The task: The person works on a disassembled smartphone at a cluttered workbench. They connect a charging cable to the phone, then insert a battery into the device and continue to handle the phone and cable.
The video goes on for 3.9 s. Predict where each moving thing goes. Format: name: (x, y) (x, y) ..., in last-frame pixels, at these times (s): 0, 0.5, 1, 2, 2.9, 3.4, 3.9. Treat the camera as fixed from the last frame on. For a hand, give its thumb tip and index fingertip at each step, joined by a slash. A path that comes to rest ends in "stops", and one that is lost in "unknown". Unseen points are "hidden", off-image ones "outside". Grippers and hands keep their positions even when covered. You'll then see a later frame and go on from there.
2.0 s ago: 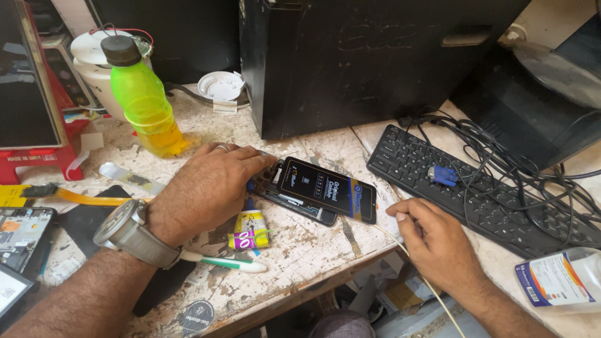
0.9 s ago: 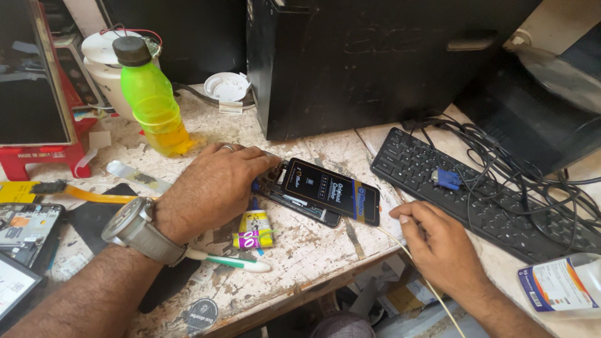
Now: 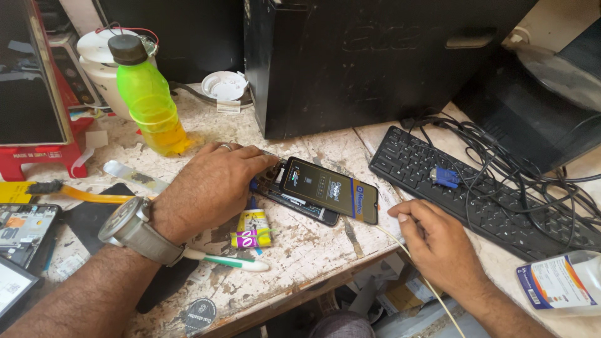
left hand: (237, 185)/(277, 156) (235, 185)/(276, 156) (236, 184)/(276, 156) (250, 187)/(272, 168) (239, 234)/(229, 227) (250, 175)/(264, 166) (244, 187)/(273, 168)

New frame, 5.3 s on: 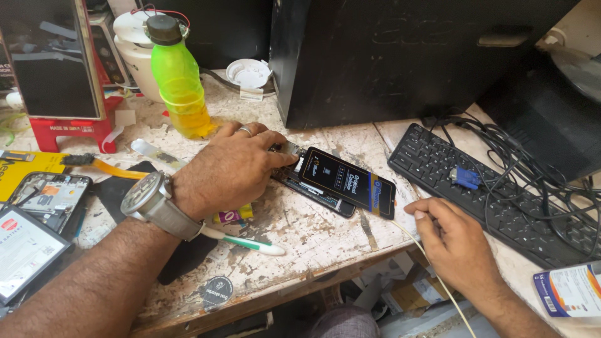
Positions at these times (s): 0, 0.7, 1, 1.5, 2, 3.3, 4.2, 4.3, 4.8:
left hand: (262, 172)/(291, 159) (239, 139)/(258, 139) (239, 143)/(255, 147) (251, 158)/(273, 155) (250, 168)/(283, 158) (254, 165)/(282, 157) (259, 160)/(278, 148) stops

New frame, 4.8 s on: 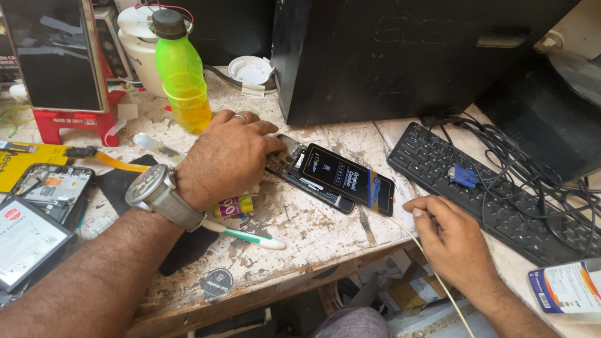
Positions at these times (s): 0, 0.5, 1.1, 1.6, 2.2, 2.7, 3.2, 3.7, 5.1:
white charging cable: (436, 274) (436, 274) (437, 275) (437, 275) (436, 276) (442, 279) (445, 280) (449, 282) (453, 188)
left hand: (261, 159)/(279, 148) (261, 159)/(279, 146) (260, 159)/(280, 147) (262, 160)/(280, 146) (265, 160)/(278, 147) (269, 160)/(278, 148) (271, 158)/(288, 144) (270, 159)/(292, 142) (258, 160)/(281, 141)
right hand: (418, 213)/(409, 208) (419, 213)/(409, 208) (419, 213)/(409, 208) (419, 214)/(411, 208) (402, 225)/(406, 212) (402, 226)/(404, 221) (406, 227)/(407, 222) (404, 226)/(408, 222) (444, 191)/(441, 174)

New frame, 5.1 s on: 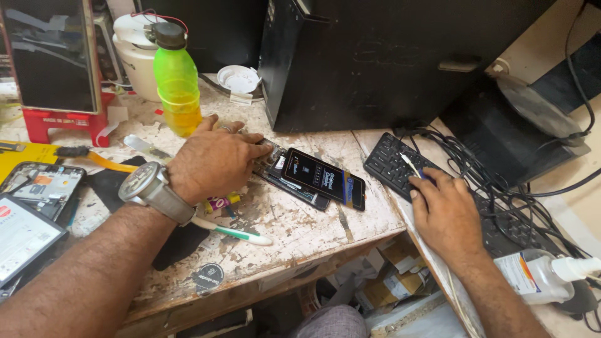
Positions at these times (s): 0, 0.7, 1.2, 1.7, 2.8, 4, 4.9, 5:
white charging cable: (424, 192) (418, 191) (423, 196) (423, 194) (423, 194) (409, 209) stops
left hand: (248, 164)/(270, 146) (264, 148)/(265, 152) (270, 154)/(274, 159) (269, 160)/(273, 161) (263, 162)/(272, 163) (268, 173)/(274, 164) stops
right hand: (416, 195)/(415, 180) (396, 204)/(397, 190) (397, 209)/(398, 194) (400, 211)/(399, 193) (395, 215)/(396, 198) (380, 231)/(376, 212) (367, 243)/(361, 225) (368, 244)/(362, 224)

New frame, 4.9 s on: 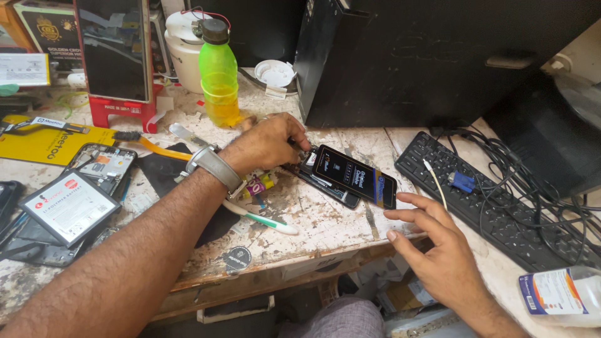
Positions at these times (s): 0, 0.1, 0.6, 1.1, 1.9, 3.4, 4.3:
phone battery with white label: (69, 207) (69, 207) (69, 207) (69, 207) (69, 207) hidden outside
left hand: (299, 163)/(305, 153) (298, 163)/(304, 153) (295, 164)/(309, 151) (300, 153)/(301, 148) (280, 166)/(280, 172) (139, 204)/(101, 169) outside

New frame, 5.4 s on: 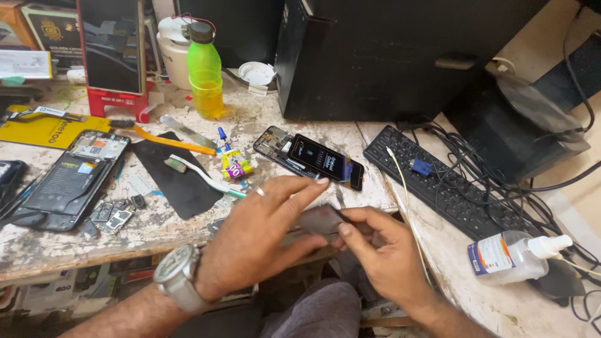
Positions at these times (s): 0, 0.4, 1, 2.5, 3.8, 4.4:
phone battery with white label: (319, 221) (322, 219) (297, 205) (307, 143) stops
left hand: (322, 241)/(323, 182) (312, 206)/(310, 198) (287, 178)/(288, 183) (263, 160)/(270, 154) stops
right hand: (341, 233)/(335, 221) (342, 228)/(337, 215) (301, 220)/(307, 177) (295, 169)/(292, 134) stops

